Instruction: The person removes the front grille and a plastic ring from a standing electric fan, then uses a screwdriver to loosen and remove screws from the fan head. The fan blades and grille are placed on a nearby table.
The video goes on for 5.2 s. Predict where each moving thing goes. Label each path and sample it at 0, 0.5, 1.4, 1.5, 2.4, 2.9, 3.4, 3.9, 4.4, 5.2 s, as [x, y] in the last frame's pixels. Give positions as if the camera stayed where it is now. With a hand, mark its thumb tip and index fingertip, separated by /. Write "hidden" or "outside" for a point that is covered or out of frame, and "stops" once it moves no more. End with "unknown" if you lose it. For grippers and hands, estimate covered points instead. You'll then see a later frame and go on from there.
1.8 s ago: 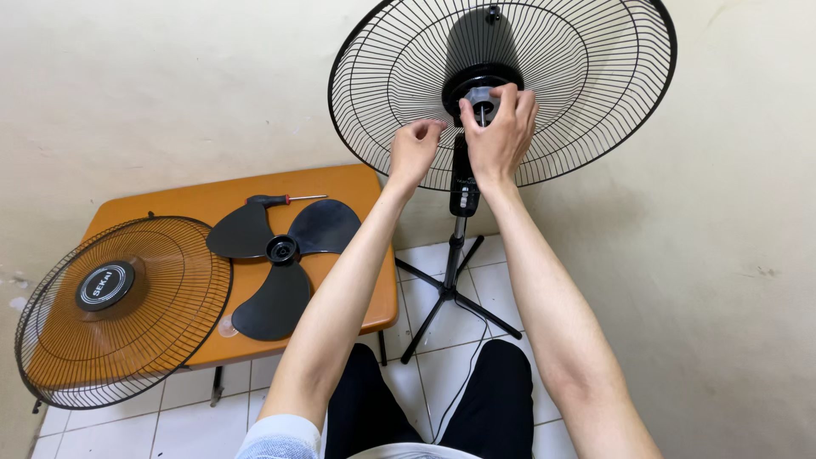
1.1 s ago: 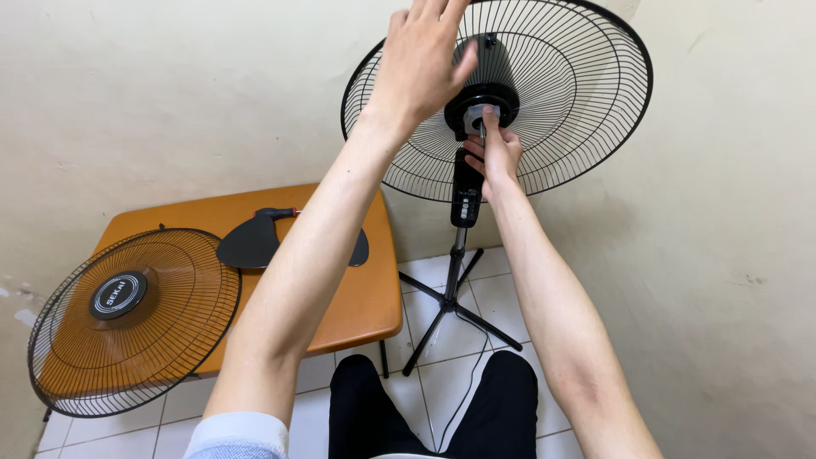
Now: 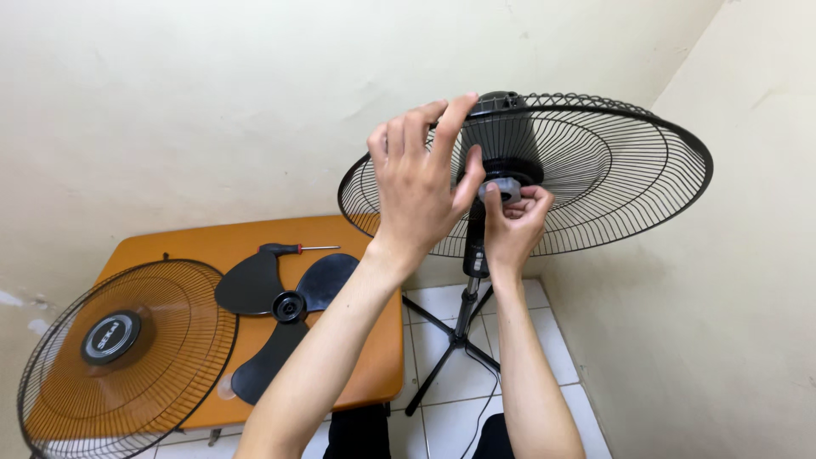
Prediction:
translucent plastic locking ring: [501, 191] [523, 165] [522, 159] [521, 162] [524, 175] [519, 169] [527, 175] [523, 177] [518, 174] [518, 184]
black wire rear fan grille with open hub: [513, 176] [539, 126] [544, 117] [543, 118] [548, 124] [544, 121] [546, 120] [548, 119] [542, 120] [542, 116]
left hand: [473, 146]/[466, 92] [508, 44]/outside [527, 6]/outside stops
right hand: [492, 183]/[521, 189] [519, 159]/[532, 174] [543, 154]/[512, 172] [540, 156]/[513, 173] [533, 168]/[533, 184] [547, 156]/[513, 173] [539, 166]/[532, 180] [558, 165]/[514, 177] [529, 171]/[525, 178] [545, 176]/[523, 189]

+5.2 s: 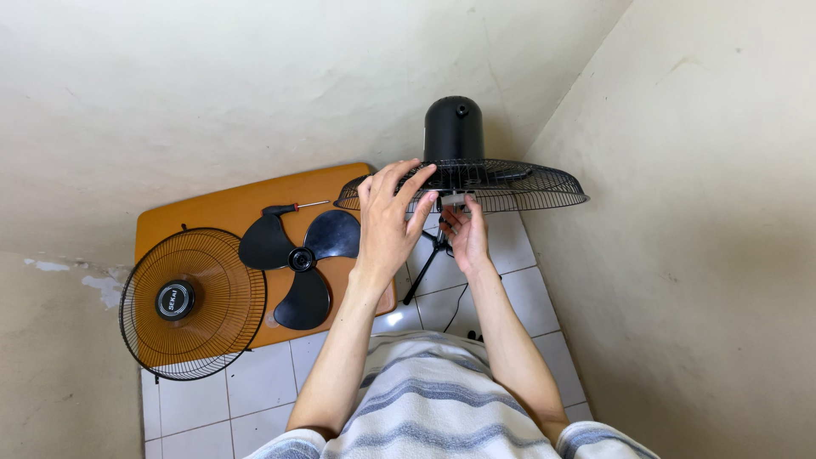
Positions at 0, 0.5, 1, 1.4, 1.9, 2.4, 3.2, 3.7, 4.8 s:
translucent plastic locking ring: [454, 199] [458, 203] [459, 215] [451, 222] [440, 223] [443, 221] [424, 240] [363, 242] [270, 263]
left hand: [436, 197]/[431, 167] [423, 200]/[417, 170] [447, 233]/[443, 211] [443, 231]/[438, 210] [429, 229]/[424, 214] [432, 230]/[427, 214] [414, 256]/[415, 245] [352, 257]/[358, 246] [252, 278]/[264, 262]
right hand: [469, 198]/[459, 198] [468, 201]/[467, 201] [470, 212]/[469, 209] [463, 222]/[460, 217] [458, 228]/[455, 216] [465, 225]/[458, 219] [451, 235]/[441, 241] [387, 240]/[377, 249] [285, 253]/[282, 247]

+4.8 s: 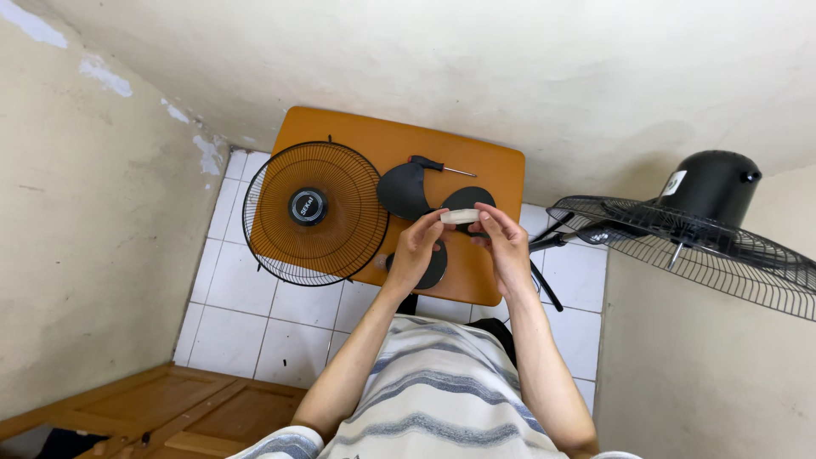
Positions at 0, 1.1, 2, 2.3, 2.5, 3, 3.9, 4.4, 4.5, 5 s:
translucent plastic locking ring: [460, 217] [439, 227] [453, 250] [456, 253] [456, 252] [472, 255] stops
left hand: [440, 224]/[448, 212] [430, 233]/[425, 222] [450, 258]/[440, 242] [455, 264]/[442, 246] [456, 268]/[442, 249] [474, 277]/[466, 259] [639, 304]/[652, 286] [697, 317]/[708, 306] [712, 324]/[731, 313] [723, 259]/[759, 233]
right hand: [484, 216]/[476, 207] [456, 230]/[454, 221] [462, 253]/[461, 245] [462, 255]/[462, 246] [461, 255]/[463, 245] [509, 275]/[516, 261] [677, 308]/[694, 289] [770, 343]/[778, 334] [780, 343]/[802, 338] [788, 298]/outside

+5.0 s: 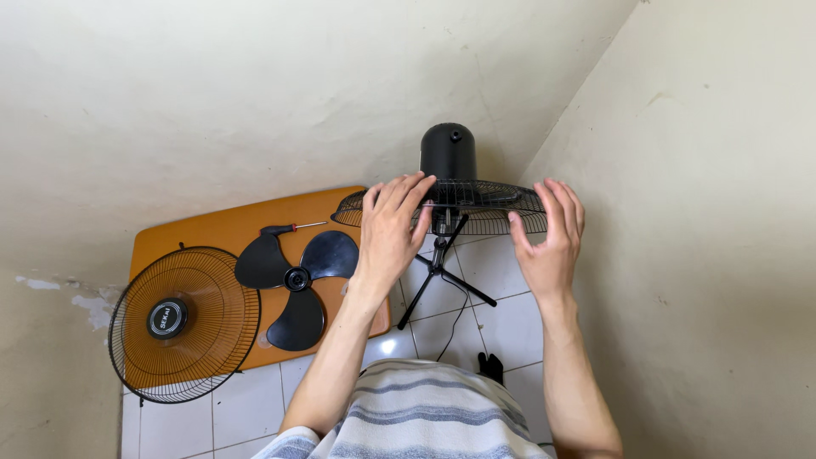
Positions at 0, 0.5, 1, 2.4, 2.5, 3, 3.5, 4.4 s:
black wire rear fan grille with open hub: [449, 205] [445, 203] [445, 224] [390, 270] [387, 275] [389, 257] [368, 203] [404, 133]
left hand: [429, 208]/[431, 177] [417, 188]/[430, 168] [420, 215]/[434, 196] [379, 258]/[395, 243] [381, 257]/[395, 240] [419, 262]/[384, 222] [434, 269]/[410, 234] [369, 264]/[341, 259]
right hand: [513, 216]/[536, 186] [530, 195]/[506, 169] [531, 217]/[506, 197] [420, 289]/[426, 249] [414, 283]/[413, 249] [438, 241]/[439, 224] [470, 220]/[467, 206] [506, 222]/[511, 201]

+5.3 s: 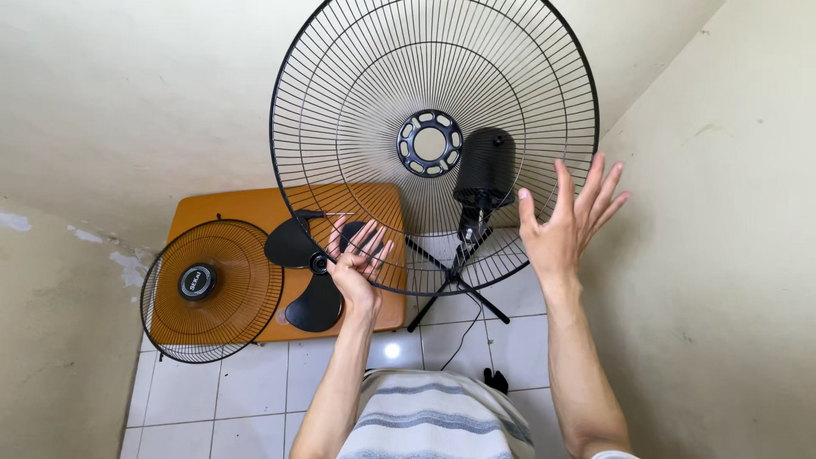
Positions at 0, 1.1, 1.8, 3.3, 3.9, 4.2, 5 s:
black wire rear fan grille with open hub: [430, 143] [483, 171] [483, 194] [462, 180] [495, 196] [492, 202] [445, 159]
left hand: [358, 258]/[343, 221] [363, 251]/[361, 206] [365, 256]/[367, 212] [358, 261]/[356, 221] [373, 260]/[377, 213] [374, 257]/[375, 214] [352, 253]/[349, 215]
right hand: [524, 194]/[560, 162] [434, 222]/[448, 174] [407, 273]/[410, 253] [459, 224]/[456, 198] [457, 160]/[476, 123] [411, 250]/[411, 215] [540, 234]/[542, 223]

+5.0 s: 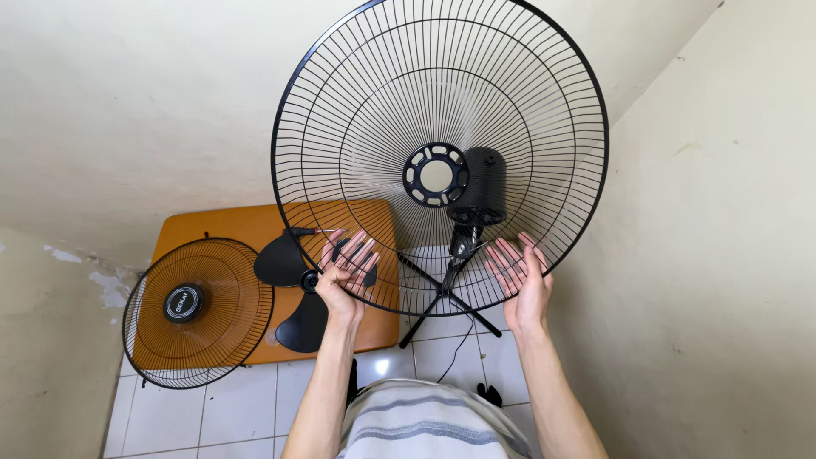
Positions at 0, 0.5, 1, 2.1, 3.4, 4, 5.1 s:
black wire rear fan grille with open hub: [436, 175] [442, 177] [433, 187] [303, 214] [118, 230] [151, 257] [159, 267]
left hand: [344, 268]/[341, 229] [397, 234]/[367, 193] [434, 242]/[408, 191] [264, 308]/[221, 295] [120, 255]/[87, 249] [150, 312]/[135, 328] [232, 297]/[216, 277]
right hand: [531, 249]/[533, 236] [539, 254]/[527, 243] [537, 261]/[525, 251] [417, 237]/[414, 228] [191, 226]/[157, 215] [203, 325]/[180, 293] [255, 287]/[260, 267]

